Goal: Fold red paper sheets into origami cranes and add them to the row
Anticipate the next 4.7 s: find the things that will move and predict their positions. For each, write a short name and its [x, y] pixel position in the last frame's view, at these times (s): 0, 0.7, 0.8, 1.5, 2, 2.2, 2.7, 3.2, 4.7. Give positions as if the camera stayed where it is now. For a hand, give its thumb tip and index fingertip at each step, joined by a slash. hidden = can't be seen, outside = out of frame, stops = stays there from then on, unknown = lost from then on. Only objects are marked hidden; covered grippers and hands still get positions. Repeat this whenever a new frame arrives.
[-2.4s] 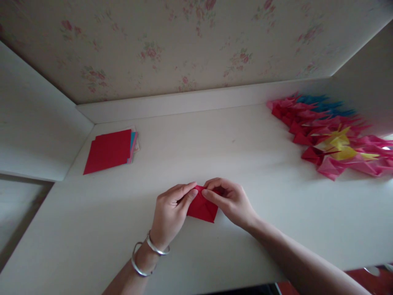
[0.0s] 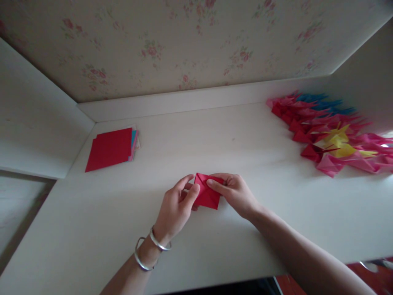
red folded origami paper: [208, 192] [210, 198] [211, 199] [214, 198] [210, 201] [210, 204] [203, 209] [200, 206] [206, 201]
left hand: [197, 185]/[197, 178] [202, 191]/[204, 179] [203, 192]/[207, 180] [202, 191]/[207, 182] [204, 192]/[206, 184] [203, 192]/[205, 187] [199, 187]/[200, 190] [194, 183]/[196, 187] [195, 197]/[200, 188]
right hand: [206, 180]/[201, 185] [207, 181]/[199, 180] [206, 182]/[200, 184] [211, 178]/[209, 187] [204, 191]/[203, 190] [202, 195]/[199, 187] [203, 198]/[195, 187] [207, 193]/[198, 182] [220, 189]/[211, 189]

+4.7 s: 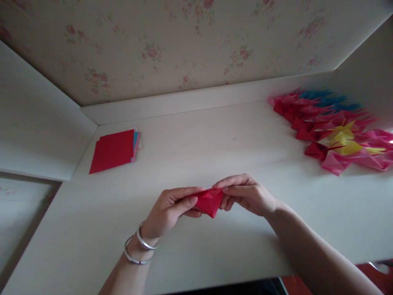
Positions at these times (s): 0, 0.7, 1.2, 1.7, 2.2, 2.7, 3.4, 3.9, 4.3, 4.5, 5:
red folded origami paper: [209, 201] [206, 198] [207, 198] [206, 194] [206, 193] [207, 195] [209, 198] [207, 201] [208, 196] [209, 193] [213, 192]
left hand: [197, 198]/[203, 188] [202, 195]/[199, 190] [201, 191]/[206, 187] [203, 193]/[202, 184] [204, 194]/[205, 185] [207, 197]/[207, 185] [203, 193]/[206, 192] [204, 193]/[206, 205] [203, 190]/[207, 199] [200, 188]/[209, 190] [207, 201]/[210, 185]
right hand: [223, 189]/[213, 189] [218, 196]/[214, 194] [214, 194]/[208, 190] [211, 194]/[208, 191] [209, 195]/[206, 191] [210, 188]/[207, 195] [210, 189]/[211, 201] [210, 189]/[209, 200] [213, 181]/[214, 195] [215, 176]/[215, 188] [216, 173]/[216, 184]

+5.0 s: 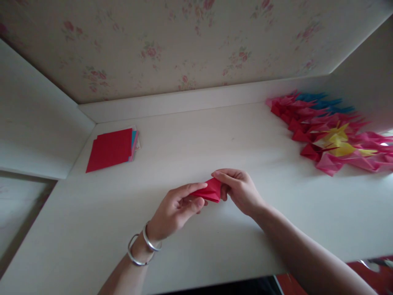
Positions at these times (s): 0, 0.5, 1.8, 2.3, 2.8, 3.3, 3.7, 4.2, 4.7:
red folded origami paper: [210, 191] [198, 181] [207, 184] [204, 188] [204, 188] [206, 185] [209, 196] stops
left hand: [203, 200]/[207, 184] [194, 184]/[199, 187] [209, 196]/[212, 183] [207, 198]/[208, 180] [205, 196]/[207, 179] [205, 196]/[204, 177] [203, 191]/[201, 180] [204, 188]/[204, 183] [205, 191]/[208, 184]
right hand: [213, 172]/[213, 183] [209, 180]/[206, 189] [205, 190]/[203, 179] [207, 193]/[200, 178] [209, 192]/[200, 178] [214, 189]/[205, 174] [213, 190]/[205, 190] [211, 193]/[205, 193] [212, 192]/[204, 187]

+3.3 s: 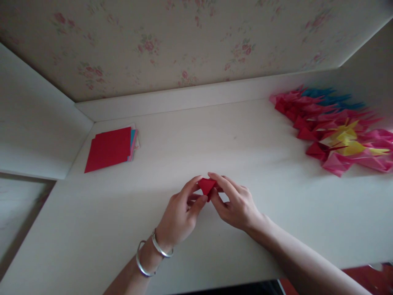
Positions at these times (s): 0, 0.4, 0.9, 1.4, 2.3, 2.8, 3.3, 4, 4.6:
red folded origami paper: [207, 187] [210, 198] [213, 202] [212, 201] [201, 203] [201, 193] [198, 196] [207, 197] [205, 199]
left hand: [206, 198]/[205, 178] [204, 193]/[202, 182] [205, 191]/[205, 185] [206, 193]/[209, 185] [198, 189]/[199, 187] [198, 187]/[196, 175] [196, 187]/[193, 174] [206, 211]/[209, 188] [203, 206]/[214, 196]
right hand: [215, 191]/[206, 175] [215, 192]/[206, 192] [213, 196]/[206, 196] [213, 194]/[205, 189] [210, 200]/[198, 198] [211, 194]/[202, 189] [210, 200]/[198, 197] [217, 199]/[209, 191] [214, 206]/[209, 205]

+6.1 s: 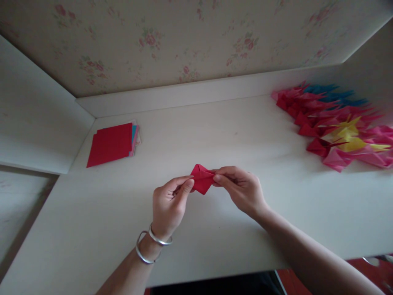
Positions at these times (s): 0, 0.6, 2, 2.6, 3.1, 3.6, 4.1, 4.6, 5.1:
red folded origami paper: [202, 179] [201, 179] [204, 180] [202, 185] [203, 186] [208, 182] [208, 189] [205, 185] [207, 184]
left hand: [193, 181]/[195, 179] [191, 180]/[193, 178] [197, 184]/[198, 170] [197, 180]/[193, 168] [200, 183]/[200, 172] [201, 191]/[209, 176] [195, 192]/[210, 183] [203, 185]/[210, 182] [198, 184]/[203, 184]
right hand: [215, 178]/[212, 175] [214, 178]/[208, 173] [211, 180]/[208, 175] [207, 182]/[207, 175] [206, 182]/[210, 176] [214, 172]/[216, 173] [210, 178]/[205, 179] [210, 184]/[209, 188] [214, 181]/[215, 186]

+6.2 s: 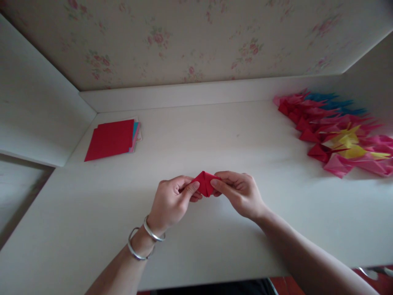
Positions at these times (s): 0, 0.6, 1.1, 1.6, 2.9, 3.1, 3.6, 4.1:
red folded origami paper: [205, 184] [209, 192] [208, 191] [207, 187] [206, 188] [209, 189] [206, 189] [208, 185]
left hand: [201, 183]/[203, 187] [201, 191]/[202, 185] [201, 190]/[202, 185] [202, 185]/[200, 181] [197, 184]/[202, 181] [200, 188]/[202, 184] stops
right hand: [212, 181]/[212, 193] [220, 185]/[215, 183] [215, 191]/[213, 185] [215, 190]/[214, 181] [214, 185]/[213, 182] [216, 185]/[216, 183] [220, 187]/[212, 188] [213, 182]/[212, 176]

